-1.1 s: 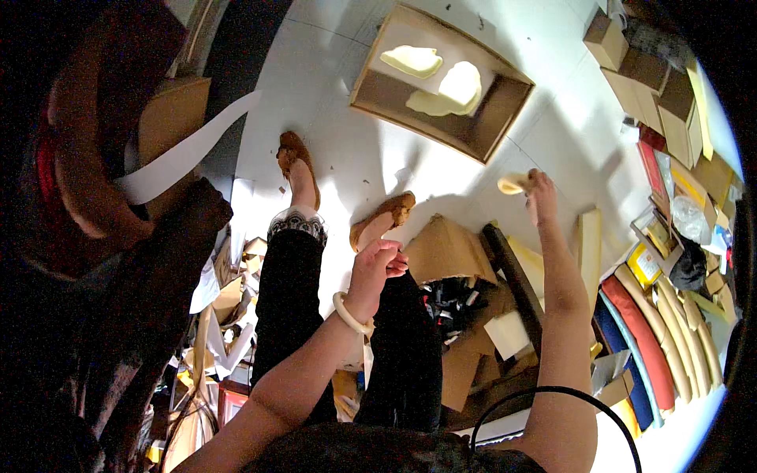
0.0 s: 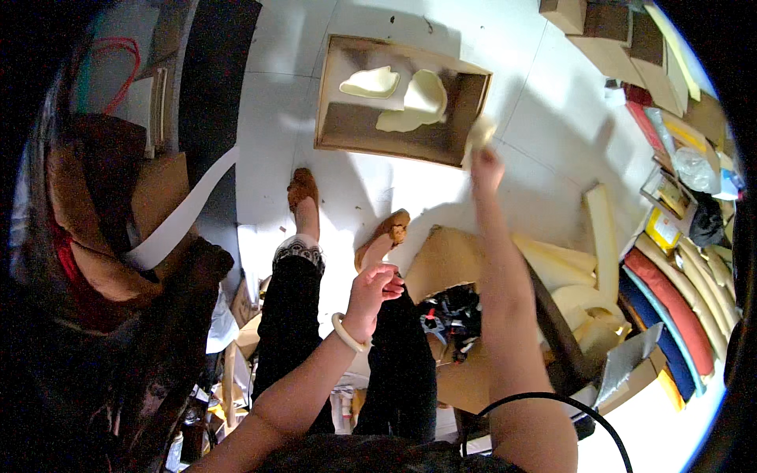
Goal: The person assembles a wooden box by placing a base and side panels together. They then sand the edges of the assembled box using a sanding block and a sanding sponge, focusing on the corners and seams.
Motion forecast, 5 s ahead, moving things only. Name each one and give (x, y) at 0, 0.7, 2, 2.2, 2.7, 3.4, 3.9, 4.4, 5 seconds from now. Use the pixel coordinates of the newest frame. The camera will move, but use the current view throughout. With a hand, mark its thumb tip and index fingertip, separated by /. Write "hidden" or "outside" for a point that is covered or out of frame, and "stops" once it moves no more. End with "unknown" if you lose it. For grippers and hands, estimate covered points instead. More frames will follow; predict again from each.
open brown box with glue patches: (402, 101) (402, 101) (402, 101) (398, 107) (392, 142) (553, 321) outside outside outside
yellow foam strip: (479, 136) (278, 49) (428, 144) (453, 153) (446, 205) (382, 440) (354, 457) (315, 449) (301, 455)
left hand: (390, 271)/(396, 271) (380, 256)/(390, 256) (305, 166)/(299, 165) (329, 128)/(312, 124) (284, 159)/(278, 151) outside/(223, 429) outside outside outside
right hand: (470, 151)/(476, 151) (331, 53)/(336, 41) (446, 124)/(452, 132) (459, 133)/(478, 142) (472, 186)/(477, 192) (403, 451)/(406, 447) (339, 466)/(338, 466) (306, 454)/(305, 453) (294, 461)/(292, 459)

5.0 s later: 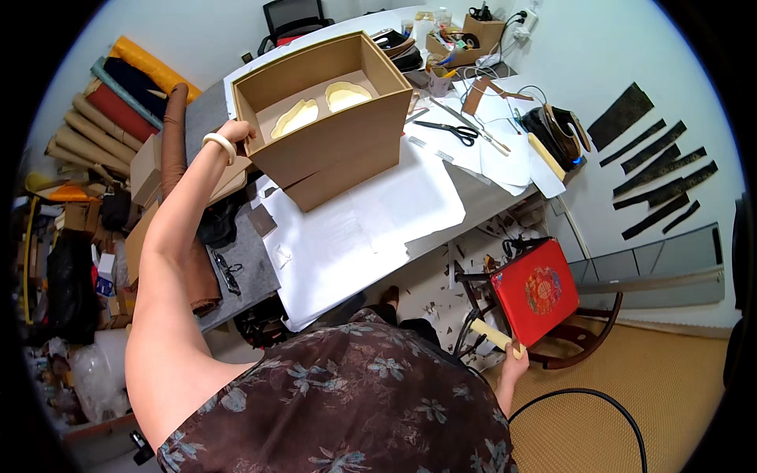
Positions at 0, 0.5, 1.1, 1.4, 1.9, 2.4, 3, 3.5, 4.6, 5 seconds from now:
open brown box with glue patches: (322, 109) (339, 110) (375, 127) (330, 105) (312, 108) (318, 109) (322, 119) (322, 115) (339, 143) (339, 143)
yellow foam strip: (494, 336) (461, 250) (487, 249) hidden hidden hidden hidden hidden (510, 309) (539, 167)
left hand: (252, 132)/(251, 132) (247, 162)/(252, 167) (267, 183)/(275, 186) (238, 151)/(239, 151) (240, 137)/(238, 137) (251, 137)/(250, 138) (255, 138)/(253, 139) (256, 142)/(255, 143) (278, 163)/(272, 176) (299, 260)/(299, 261)
right hand: (509, 342)/(515, 341) (419, 209)/(422, 201) (475, 208)/(475, 215) (504, 314)/(514, 291) (489, 347)/(496, 341) (481, 342)/(494, 333) (481, 341)/(493, 334) (479, 336)/(491, 330) (526, 292)/(530, 297) (559, 201)/(556, 205)

